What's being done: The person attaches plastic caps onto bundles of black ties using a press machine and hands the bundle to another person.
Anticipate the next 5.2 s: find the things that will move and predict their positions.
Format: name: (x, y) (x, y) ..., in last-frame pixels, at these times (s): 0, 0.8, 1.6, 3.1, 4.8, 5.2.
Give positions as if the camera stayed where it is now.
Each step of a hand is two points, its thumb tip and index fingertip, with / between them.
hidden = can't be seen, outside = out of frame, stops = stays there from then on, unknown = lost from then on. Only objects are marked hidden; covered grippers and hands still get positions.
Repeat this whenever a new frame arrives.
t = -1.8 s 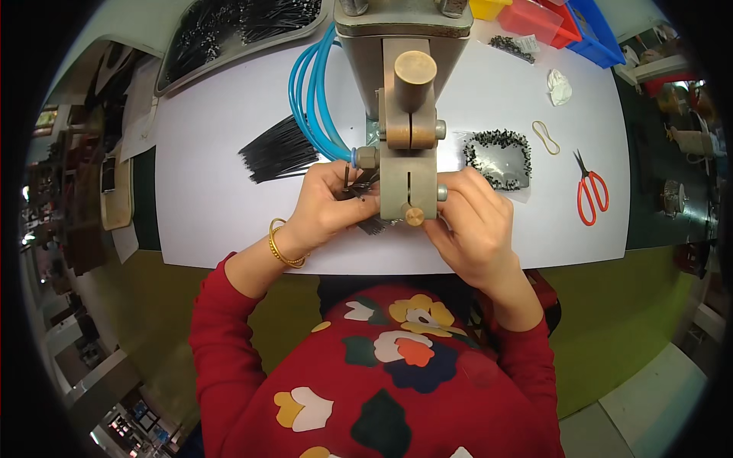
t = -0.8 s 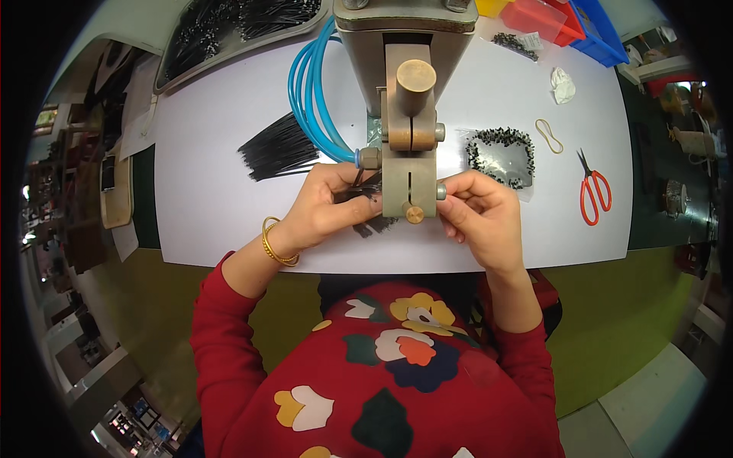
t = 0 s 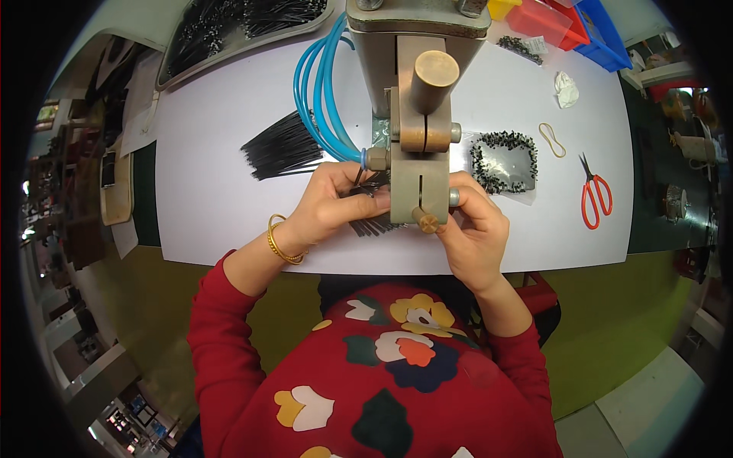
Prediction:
right hand: (421, 208)/(425, 202) (418, 207)/(424, 203) (441, 220)/(435, 218) (424, 202)/(431, 201) (534, 195)/(535, 191) (445, 209)/(446, 204)

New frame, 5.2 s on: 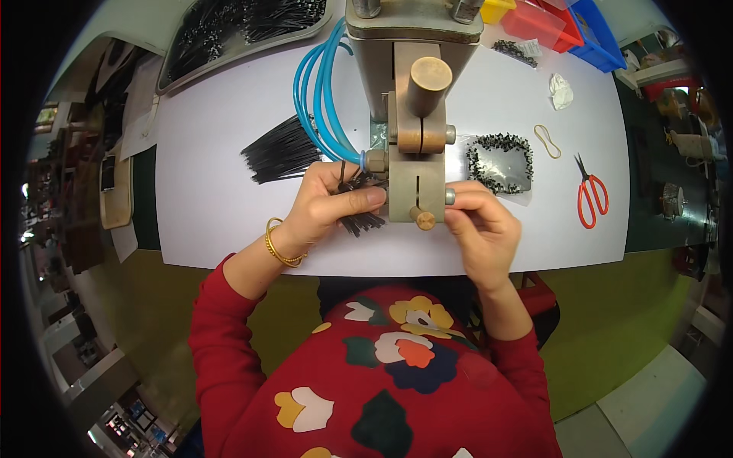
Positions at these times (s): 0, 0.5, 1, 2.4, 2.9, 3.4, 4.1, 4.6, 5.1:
left hand: (375, 193)/(384, 188) (383, 195)/(393, 185) (383, 204)/(396, 194) (387, 216)/(399, 201) (385, 205)/(395, 194) (388, 200)/(394, 187) (388, 203)/(396, 190) (387, 204)/(399, 193) (380, 205)/(394, 192)
right hand: (445, 210)/(445, 205) (420, 207)/(421, 201) (432, 207)/(432, 202) (456, 212)/(453, 209) (428, 213)/(428, 211) (422, 208)/(423, 203) (432, 210)/(430, 203) (446, 223)/(442, 224) (529, 195)/(531, 191)

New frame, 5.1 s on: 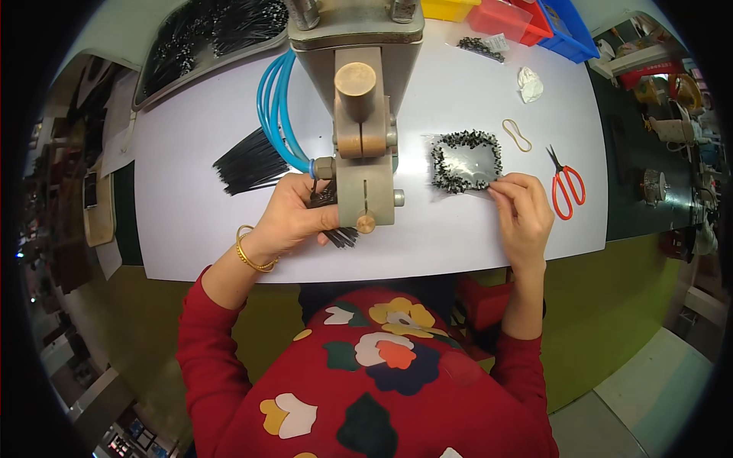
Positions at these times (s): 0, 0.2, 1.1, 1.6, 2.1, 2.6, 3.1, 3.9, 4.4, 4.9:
bundle of black ties: (329, 210) (336, 206) (334, 205) (336, 206) (335, 201) (325, 206) (334, 193) (333, 207) (335, 205) (329, 206)
right hand: (500, 190)/(502, 186) (483, 197)/(489, 194) (386, 209)/(393, 206) (396, 210)/(398, 202) (453, 195)/(444, 199) (497, 191)/(499, 186) (492, 199)/(494, 195) (389, 212)/(391, 207) (404, 204)/(405, 201) (503, 190)/(504, 186)

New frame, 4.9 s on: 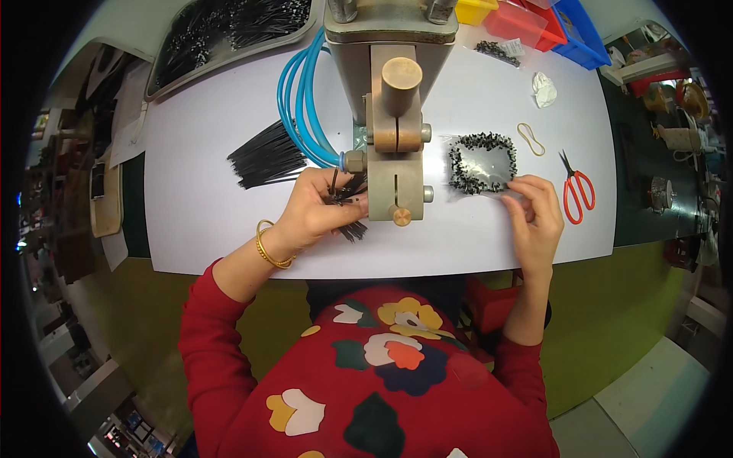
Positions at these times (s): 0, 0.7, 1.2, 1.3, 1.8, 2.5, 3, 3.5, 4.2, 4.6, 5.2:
left hand: (364, 203)/(371, 202) (370, 201)/(379, 184) (372, 204)/(374, 195) (372, 204)/(373, 196) (368, 211)/(379, 200) (370, 201)/(379, 184) (371, 204)/(375, 189) (372, 203)/(377, 190) (372, 206)/(382, 189) (361, 195)/(375, 184) (364, 199)/(371, 189)
right hand: (516, 192)/(518, 188) (408, 208)/(414, 203) (407, 208)/(413, 204) (406, 209)/(413, 204) (427, 205)/(424, 208) (406, 210)/(407, 203) (407, 210)/(410, 206) (409, 213)/(411, 206) (469, 201)/(461, 200) (518, 191)/(518, 184) (516, 197)/(518, 193)

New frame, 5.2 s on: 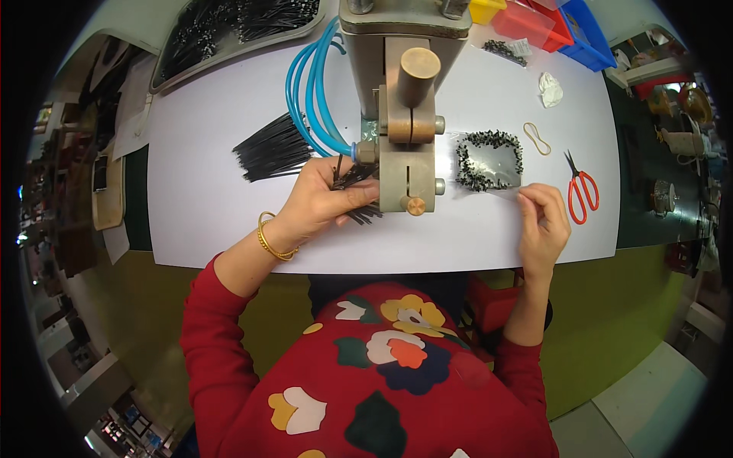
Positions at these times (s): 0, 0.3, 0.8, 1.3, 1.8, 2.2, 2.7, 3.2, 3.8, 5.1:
right hand: (522, 195)/(523, 192) (453, 211)/(453, 208) (412, 203)/(415, 199) (410, 206)/(413, 202) (425, 204)/(422, 203) (457, 209)/(454, 208) (511, 193)/(516, 187) (510, 196)/(513, 191) (447, 204)/(449, 200) (419, 208)/(418, 202)

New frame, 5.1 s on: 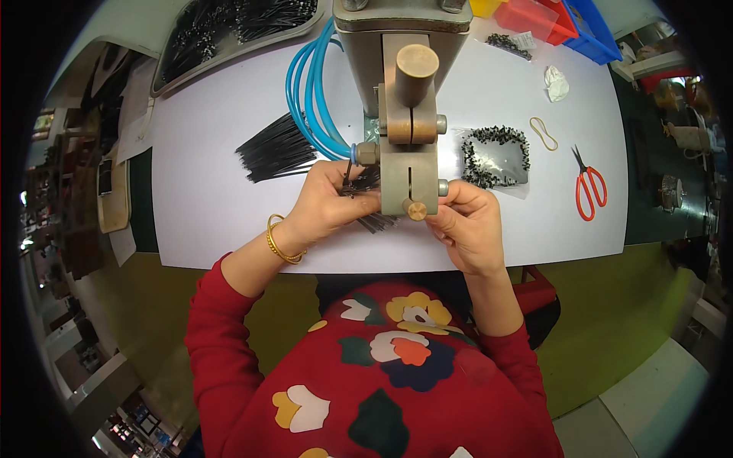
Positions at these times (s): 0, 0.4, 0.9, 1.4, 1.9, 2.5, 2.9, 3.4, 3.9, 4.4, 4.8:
bundle of black ties: (364, 194) (348, 192) (333, 197) (369, 182) (354, 185) (353, 187) (358, 189) (352, 185) stops
left hand: (377, 198)/(388, 183) (367, 203)/(382, 186) (351, 190)/(353, 144) (381, 192)/(388, 184) (373, 192)/(380, 180) (373, 192)/(381, 176) (376, 195)/(387, 184) (376, 191)/(384, 185) (367, 201)/(372, 188) (370, 196)/(378, 192) (367, 191)/(373, 189)
right hand: (425, 208)/(424, 202) (531, 184)/(533, 180) (516, 193)/(523, 191) (436, 198)/(437, 195) (411, 197)/(413, 195) (412, 196)/(415, 196) (430, 200)/(424, 203) (458, 212)/(454, 224) (507, 189)/(508, 186) (515, 187)/(517, 185) (415, 202)/(415, 195)

